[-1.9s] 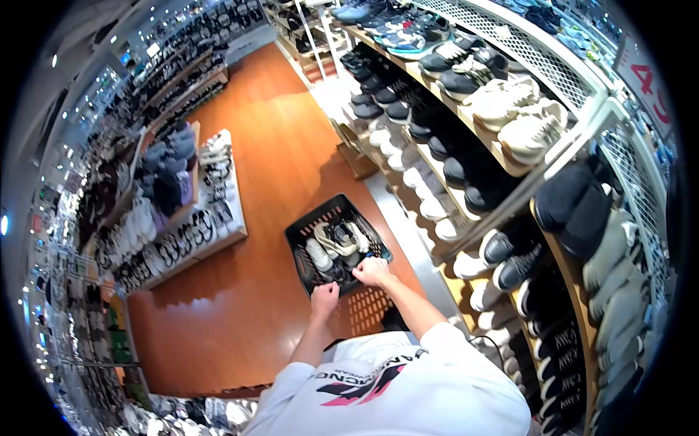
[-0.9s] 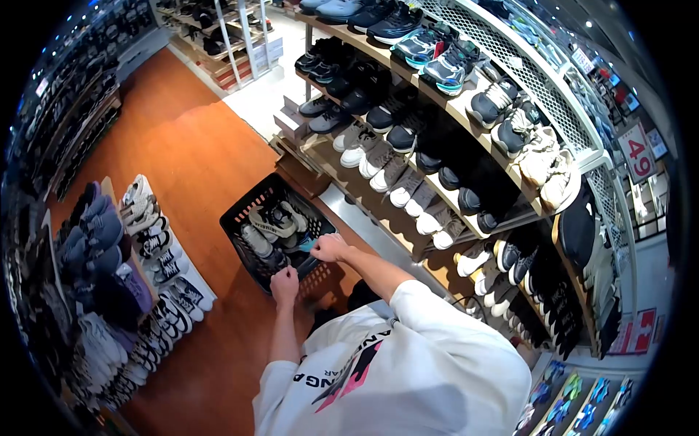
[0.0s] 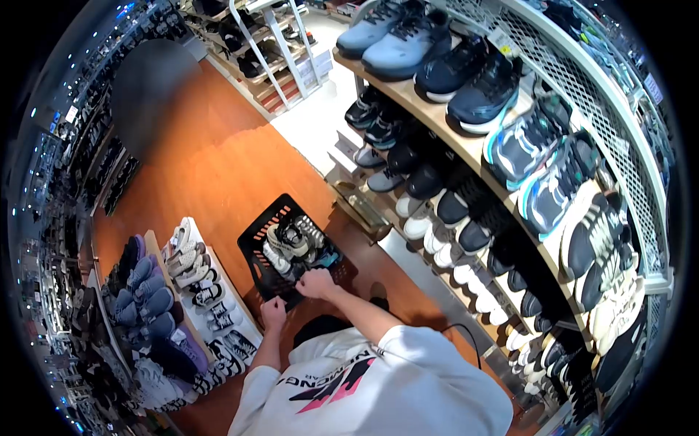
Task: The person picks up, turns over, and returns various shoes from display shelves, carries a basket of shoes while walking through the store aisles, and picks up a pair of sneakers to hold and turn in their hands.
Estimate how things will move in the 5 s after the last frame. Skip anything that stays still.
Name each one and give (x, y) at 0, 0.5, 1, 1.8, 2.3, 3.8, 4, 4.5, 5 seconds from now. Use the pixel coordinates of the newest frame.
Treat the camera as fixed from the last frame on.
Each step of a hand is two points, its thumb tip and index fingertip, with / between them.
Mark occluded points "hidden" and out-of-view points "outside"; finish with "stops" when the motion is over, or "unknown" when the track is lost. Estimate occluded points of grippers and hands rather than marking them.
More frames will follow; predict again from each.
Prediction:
black shopping basket of shoes: (291, 249) (266, 219) (250, 195) (245, 182) stops
black sneaker with white stripes: (459, 201) (459, 201) (459, 201) (459, 201) (459, 201) (450, 230) (451, 234) (445, 233) (440, 233)
left hand: (279, 297)/(283, 301) (238, 255)/(243, 260) (217, 212)/(220, 221) (221, 175)/(219, 185) (214, 174)/(213, 185) (325, 198)/(334, 200) (383, 203)/(392, 206) (440, 212)/(442, 212) (438, 217)/(438, 219)
right hand: (300, 283)/(308, 285) (254, 240)/(262, 243) (355, 305)/(352, 308) (342, 259)/(338, 261) (408, 239)/(401, 234) (450, 274)/(439, 270) (460, 278)/(450, 275) (466, 280)/(455, 272) (450, 280)/(453, 270)

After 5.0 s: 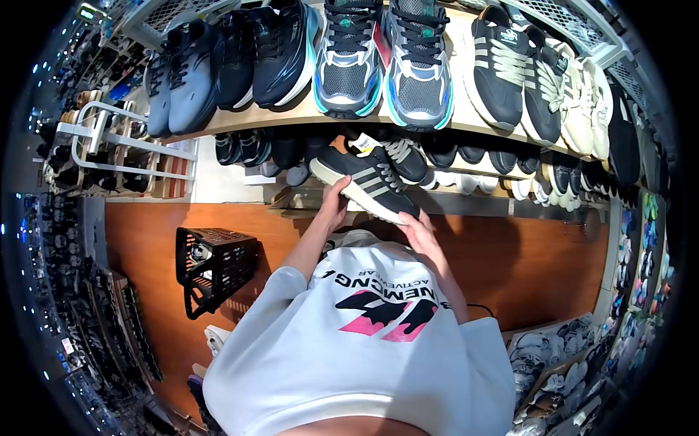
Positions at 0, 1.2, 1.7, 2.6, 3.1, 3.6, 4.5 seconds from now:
black sneaker with white stripes: (366, 181) (370, 190) (377, 167) (364, 145) (362, 144) (358, 137) hidden
left hand: (346, 178)/(351, 175) (332, 173)/(357, 169) (353, 132)/(360, 140) (372, 145)/(358, 130) (372, 150)/(349, 131) (327, 280)/(329, 282) (234, 330)/(232, 329)
right hand: (402, 216)/(400, 202) (405, 192)/(396, 188) (402, 170)/(392, 173) (400, 147)/(397, 152) (402, 202)/(397, 204) (431, 251)/(429, 254) (287, 270)/(292, 266)

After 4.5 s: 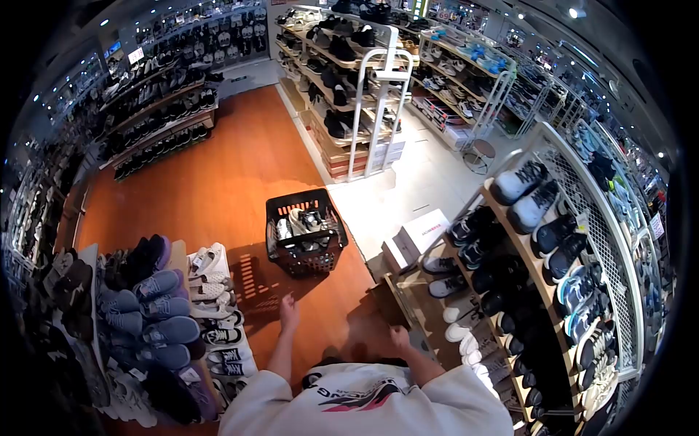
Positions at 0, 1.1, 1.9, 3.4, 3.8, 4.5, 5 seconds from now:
black shopping basket of shoes: (306, 231) (297, 219) (292, 175) (276, 168) (281, 184) (327, 196) (362, 192)
left hand: (294, 302)/(290, 298) (284, 218)/(280, 226) (282, 146)/(279, 160) (236, 135)/(234, 141) (231, 142)/(228, 145) (286, 157)/(278, 159) (334, 149)/(325, 152)
right hand: (390, 329)/(391, 330) (307, 203)/(312, 210) (296, 150)/(298, 155) (245, 140)/(245, 148) (234, 149)/(231, 157) (294, 164)/(289, 174) (344, 158)/(338, 166)

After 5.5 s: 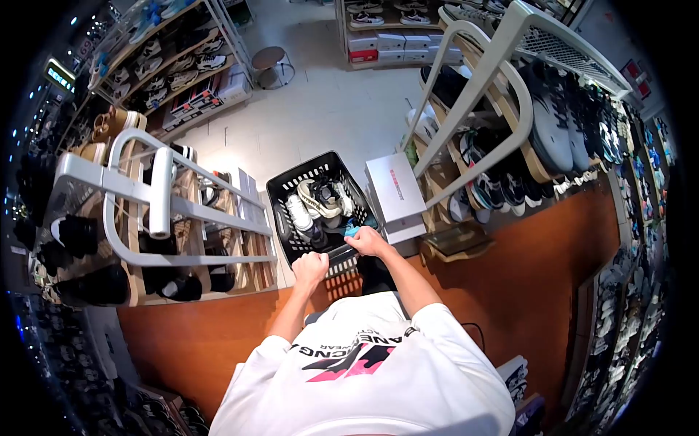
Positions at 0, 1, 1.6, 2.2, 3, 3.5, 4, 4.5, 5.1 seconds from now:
black shopping basket of shoes: (320, 209) (309, 67) (362, 38) (415, 27) (477, 39) (501, 42) (519, 46) (539, 58) (551, 61)
left hand: (323, 253)/(318, 263) (298, 83)/(293, 90) (338, 46)/(334, 51) (396, 27)/(392, 31) (457, 31)/(450, 31) (485, 34)/(479, 34) (510, 40)/(506, 41) (530, 48)/(525, 48) (544, 54)/(540, 53)
right hand: (346, 238)/(359, 248) (322, 89)/(322, 101) (351, 51)/(350, 61) (408, 34)/(404, 39) (466, 36)/(464, 39) (495, 43)/(492, 46) (519, 52)/(517, 54) (537, 58)/(535, 61) (552, 73)/(554, 76)

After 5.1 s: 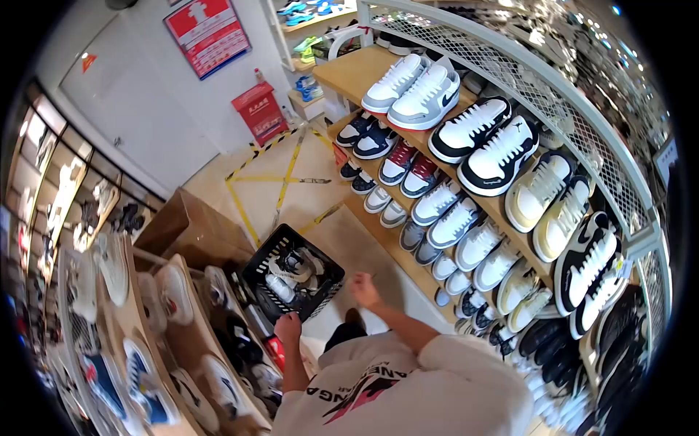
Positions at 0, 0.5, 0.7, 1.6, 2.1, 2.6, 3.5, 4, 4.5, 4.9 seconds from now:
black shopping basket of shoes: (292, 277) (266, 235) (272, 217) (272, 217) (272, 217) (272, 217) (272, 217) hidden hidden hidden
left hand: (290, 312)/(290, 319) (262, 267)/(265, 276) (270, 230)/(270, 233) (391, 60)/(413, 55) (387, 71)/(414, 59) (377, 64)/(414, 65) (397, 81)/(430, 75) (367, 59)/(399, 61) (367, 49)/(398, 55) (365, 54)/(395, 58)
right hand: (352, 285)/(355, 276) (408, 201)/(408, 199) (401, 151)/(402, 147) (401, 108)/(409, 120) (404, 111)/(407, 122) (356, 85)/(390, 107) (354, 81)/(391, 114) (364, 102)/(387, 116) (363, 97)/(393, 116) (355, 93)/(392, 120)

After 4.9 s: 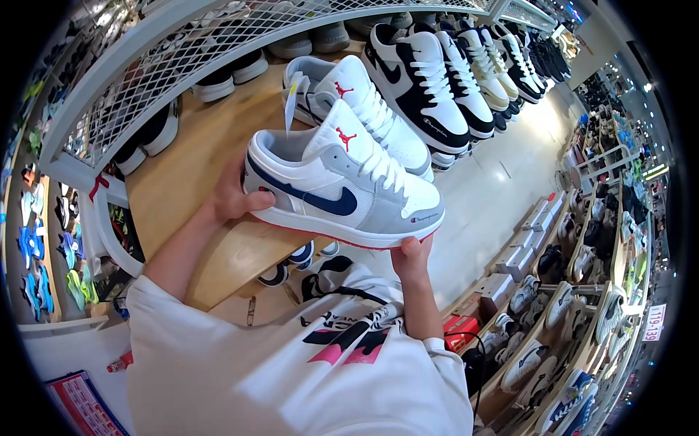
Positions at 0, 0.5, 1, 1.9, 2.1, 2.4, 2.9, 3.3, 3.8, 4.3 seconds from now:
white and grey sneaker with navy swoosh: (343, 183) (354, 198) (347, 192) (347, 191) (345, 190) (354, 187) (362, 201) (359, 202) (351, 191) (346, 189)
white and grey sneaker with navy swoosh: (363, 113) (363, 113) (363, 113) (363, 113) (363, 113) (363, 113) (363, 113) (363, 113) (363, 113) (358, 127)
left hand: (270, 200)/(280, 142) (287, 214)/(292, 147) (269, 212)/(287, 142) (243, 163)/(280, 132) (252, 172)/(279, 124) (282, 216)/(263, 113) (252, 191)/(292, 141) (244, 191)/(303, 152) (257, 164)/(282, 130) (249, 135)/(259, 102)
right hand: (410, 240)/(412, 194) (404, 254)/(435, 195) (407, 248)/(429, 197) (401, 246)/(438, 189) (399, 245)/(433, 189) (421, 241)/(441, 189) (456, 247)/(439, 202) (438, 257)/(432, 206) (428, 237)/(429, 192) (432, 210)/(440, 174)

